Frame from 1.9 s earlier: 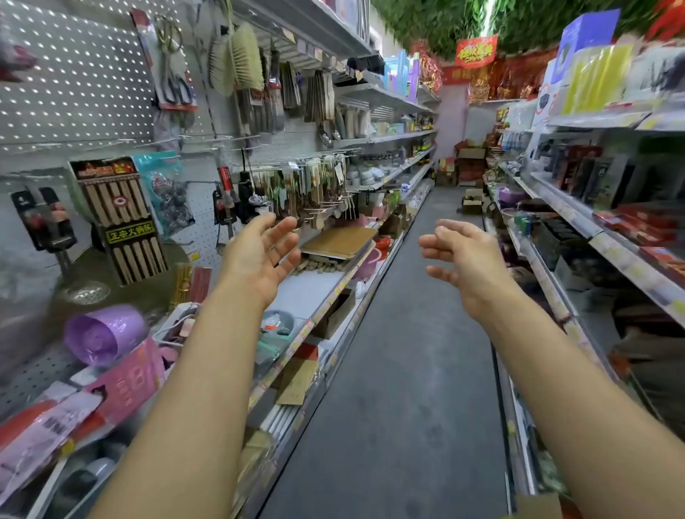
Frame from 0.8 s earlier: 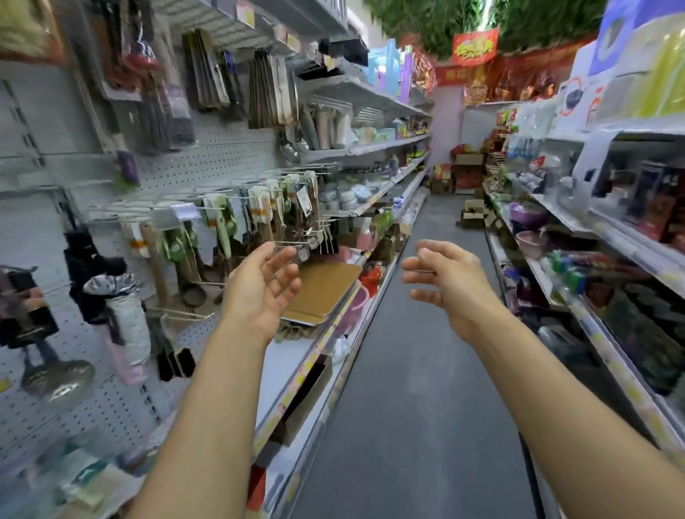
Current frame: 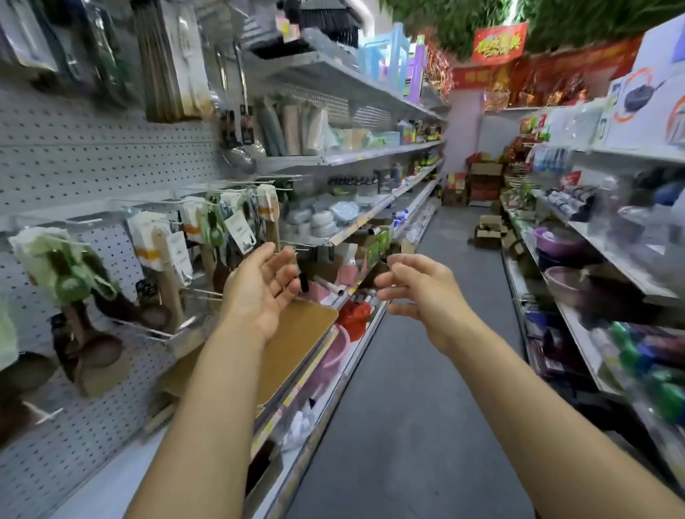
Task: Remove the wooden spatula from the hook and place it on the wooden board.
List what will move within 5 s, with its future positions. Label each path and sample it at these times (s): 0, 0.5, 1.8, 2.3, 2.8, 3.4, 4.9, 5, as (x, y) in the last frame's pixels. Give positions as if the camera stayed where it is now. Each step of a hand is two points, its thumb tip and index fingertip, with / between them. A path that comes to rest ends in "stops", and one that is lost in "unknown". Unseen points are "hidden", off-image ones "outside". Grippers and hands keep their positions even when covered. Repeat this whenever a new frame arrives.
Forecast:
wooden spatula with white card: (272, 223) (272, 223) (272, 223) (272, 223) (272, 223) (284, 233) stops
wooden spatula with white card: hidden hidden hidden hidden hidden (295, 245) (271, 226) (269, 226)
left hand: (278, 245)/(284, 247) (326, 219)/(330, 220) (292, 207)/(289, 209) (279, 215)/(276, 216) (282, 229)/(266, 227) (286, 227)/(281, 226) (291, 228)/(288, 226) (289, 228)/(288, 225)
right hand: (396, 266)/(386, 257) (386, 224)/(380, 221) (316, 203)/(312, 204) (294, 211)/(289, 213) (287, 217)/(277, 212) (291, 224)/(283, 217) (282, 227)/(274, 225) (279, 229)/(271, 227)

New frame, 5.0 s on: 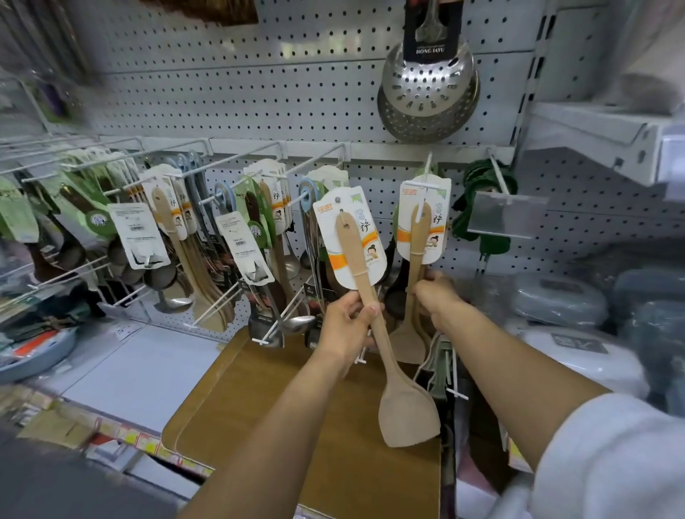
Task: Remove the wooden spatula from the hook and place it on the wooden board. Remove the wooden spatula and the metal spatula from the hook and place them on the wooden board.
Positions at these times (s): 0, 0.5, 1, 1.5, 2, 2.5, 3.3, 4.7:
wooden spatula with white card: (370, 307) (364, 310) (368, 338) (272, 397) (160, 447) (199, 445) (231, 407) (225, 396)
wooden spatula with white card: (414, 270) (406, 284) (409, 319) (302, 367) (203, 409) (244, 425) (263, 400) (244, 391)
left hand: (375, 305)/(380, 296) (368, 304)/(373, 296) (370, 335)/(376, 324) (265, 390)/(271, 377) (152, 435)/(166, 432) (192, 424)/(195, 426) (225, 386)/(223, 383) (269, 356)/(274, 342)
right hand: (406, 289)/(415, 274) (397, 284)/(398, 281) (401, 328)/(398, 321) (292, 368)/(287, 365) (187, 405)/(190, 406) (227, 404)/(234, 413) (253, 382)/(253, 379) (292, 351)/(278, 351)

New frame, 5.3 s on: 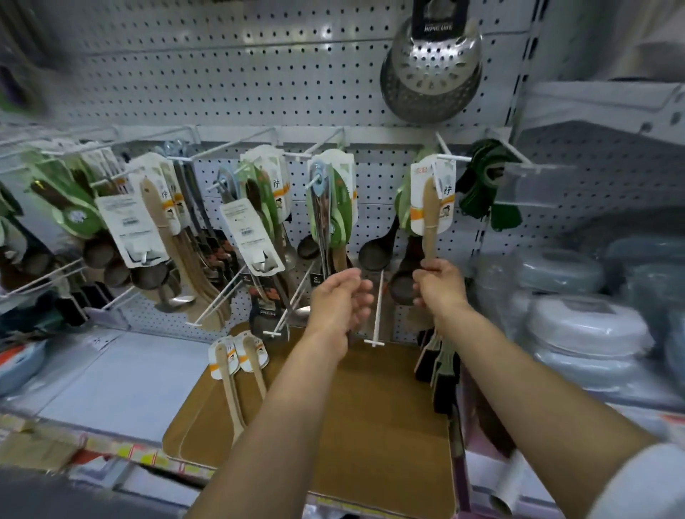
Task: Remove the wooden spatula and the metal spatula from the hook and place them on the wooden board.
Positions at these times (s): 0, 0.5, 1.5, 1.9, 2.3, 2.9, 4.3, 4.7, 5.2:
wooden spatula with white card: (429, 246) (428, 241) (423, 296) (422, 323) (357, 327) (269, 315) (285, 322) (289, 327) (262, 350)
metal spatula bunched with green-carded utensil: (324, 235) (324, 235) (324, 235) (324, 235) (324, 235) (324, 235) (329, 277) (320, 287) (303, 325)
left hand: (357, 278)/(362, 270) (356, 265)/(362, 260) (408, 319)/(404, 290) (430, 345)/(421, 306) (371, 343)/(367, 310) (270, 312)/(270, 289) (288, 315)/(291, 297) (289, 317)/(293, 298) (263, 347)/(267, 332)
right hand: (418, 272)/(421, 262) (416, 250)/(421, 244) (418, 291)/(417, 293) (415, 317)/(414, 317) (385, 321)/(373, 318) (328, 269)/(339, 251) (316, 281)/(323, 272) (306, 303)/(314, 291) (293, 338)/(297, 311)

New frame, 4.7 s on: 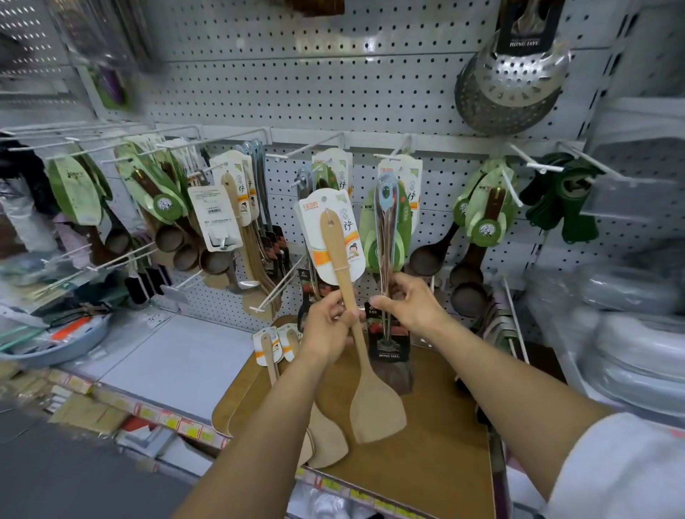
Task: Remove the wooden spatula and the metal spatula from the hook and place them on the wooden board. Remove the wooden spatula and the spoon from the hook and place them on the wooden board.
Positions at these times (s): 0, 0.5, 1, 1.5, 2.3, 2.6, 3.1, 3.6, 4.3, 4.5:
wooden spatula with white card: (354, 319) (330, 338) (278, 412) (290, 423) (305, 393) (300, 388) (327, 435) stops
metal spatula bunched with green-carded utensil: (386, 284) (372, 317) (322, 384) (339, 401) (346, 400) (343, 396) (350, 403) stops
left hand: (355, 310)/(358, 292) (330, 335)/(333, 321) (273, 407)/(277, 398) (283, 410)/(288, 409) (296, 386)/(300, 373) (297, 387)/(296, 376) (298, 378)/(291, 367) (320, 318)/(315, 304) (339, 276)/(343, 265) (355, 277)/(361, 271)
right hand: (370, 298)/(377, 288) (360, 329)/(362, 305) (307, 396)/(310, 381) (325, 406)/(329, 401) (330, 385)/(334, 383) (324, 380)/(328, 372) (335, 370)/(329, 366) (375, 317)/(365, 316) (388, 257)/(395, 252) (382, 256)/(384, 253)

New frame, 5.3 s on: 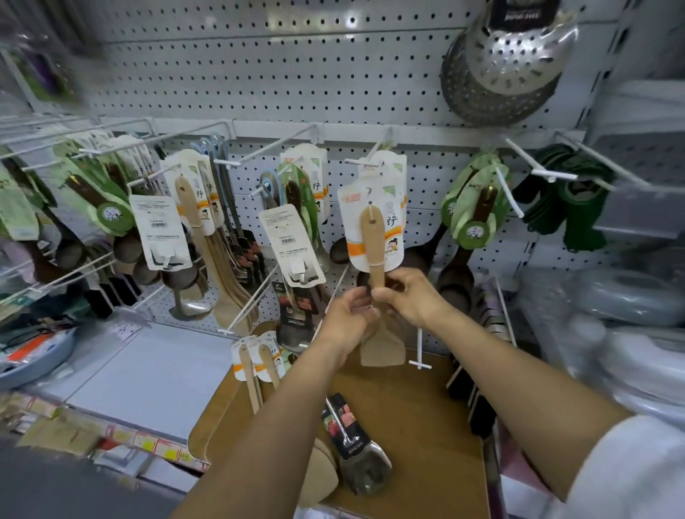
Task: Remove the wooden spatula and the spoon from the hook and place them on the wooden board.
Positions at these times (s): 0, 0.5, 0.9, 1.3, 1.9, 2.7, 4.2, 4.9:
wooden spatula with white card: (378, 280) (364, 300) (324, 288) (315, 289) (326, 315) (280, 384) (272, 409) (286, 426)
wooden spatula with white card: (391, 177) (391, 177) (391, 177) (354, 256) (364, 291) (306, 395) (304, 397) (320, 415)
left hand: (377, 310)/(372, 290) (371, 326)/(373, 312) (342, 307)/(344, 301) (331, 307)/(332, 301) (346, 334)/(348, 323) (293, 393)/(295, 387) (263, 404)/(265, 397) (260, 398)/(259, 390)
right hand: (372, 291)/(371, 288) (385, 314)/(372, 301) (372, 270)/(393, 253) (363, 253)/(367, 251) (366, 289)/(362, 284) (316, 352)/(319, 360) (296, 380)/(289, 378) (273, 392)/(264, 392)

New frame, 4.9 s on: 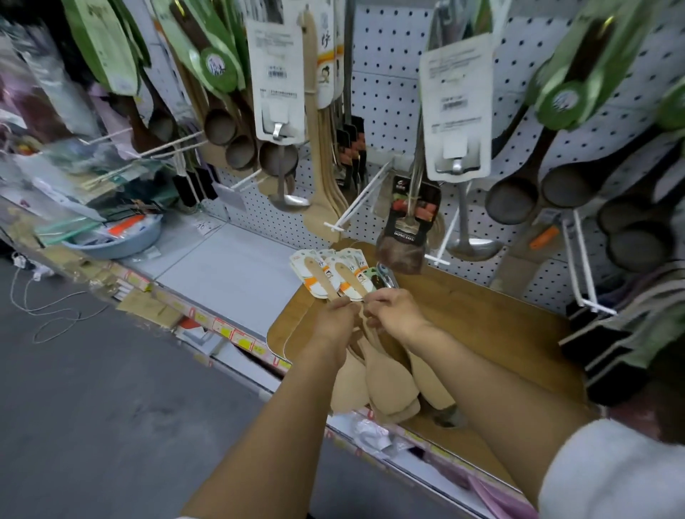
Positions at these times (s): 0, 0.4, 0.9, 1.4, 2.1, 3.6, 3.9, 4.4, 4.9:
metal spoon with white card: (458, 166) (458, 166) (458, 166) (446, 164) (360, 202) (340, 165) (352, 176) (350, 194) (306, 237)
metal spatulas bunched with green-carded ladles: (415, 177) (415, 177) (415, 177) (415, 177) (415, 177) (435, 153) (431, 161) (424, 180) (359, 215)
left hand: (357, 308)/(354, 301) (372, 284)/(372, 270) (408, 196)/(402, 183) (404, 174)/(403, 160) (368, 191)/(378, 181) (344, 151)/(351, 147) (355, 159)/(363, 158) (353, 178)/(359, 175) (304, 223)/(313, 223)
right hand: (372, 305)/(361, 303) (403, 290)/(384, 288) (479, 191)/(503, 159) (442, 166)/(441, 148) (391, 169)/(372, 200) (395, 144)/(421, 144) (402, 143)/(406, 165) (392, 161)/(403, 193) (325, 207)/(345, 234)

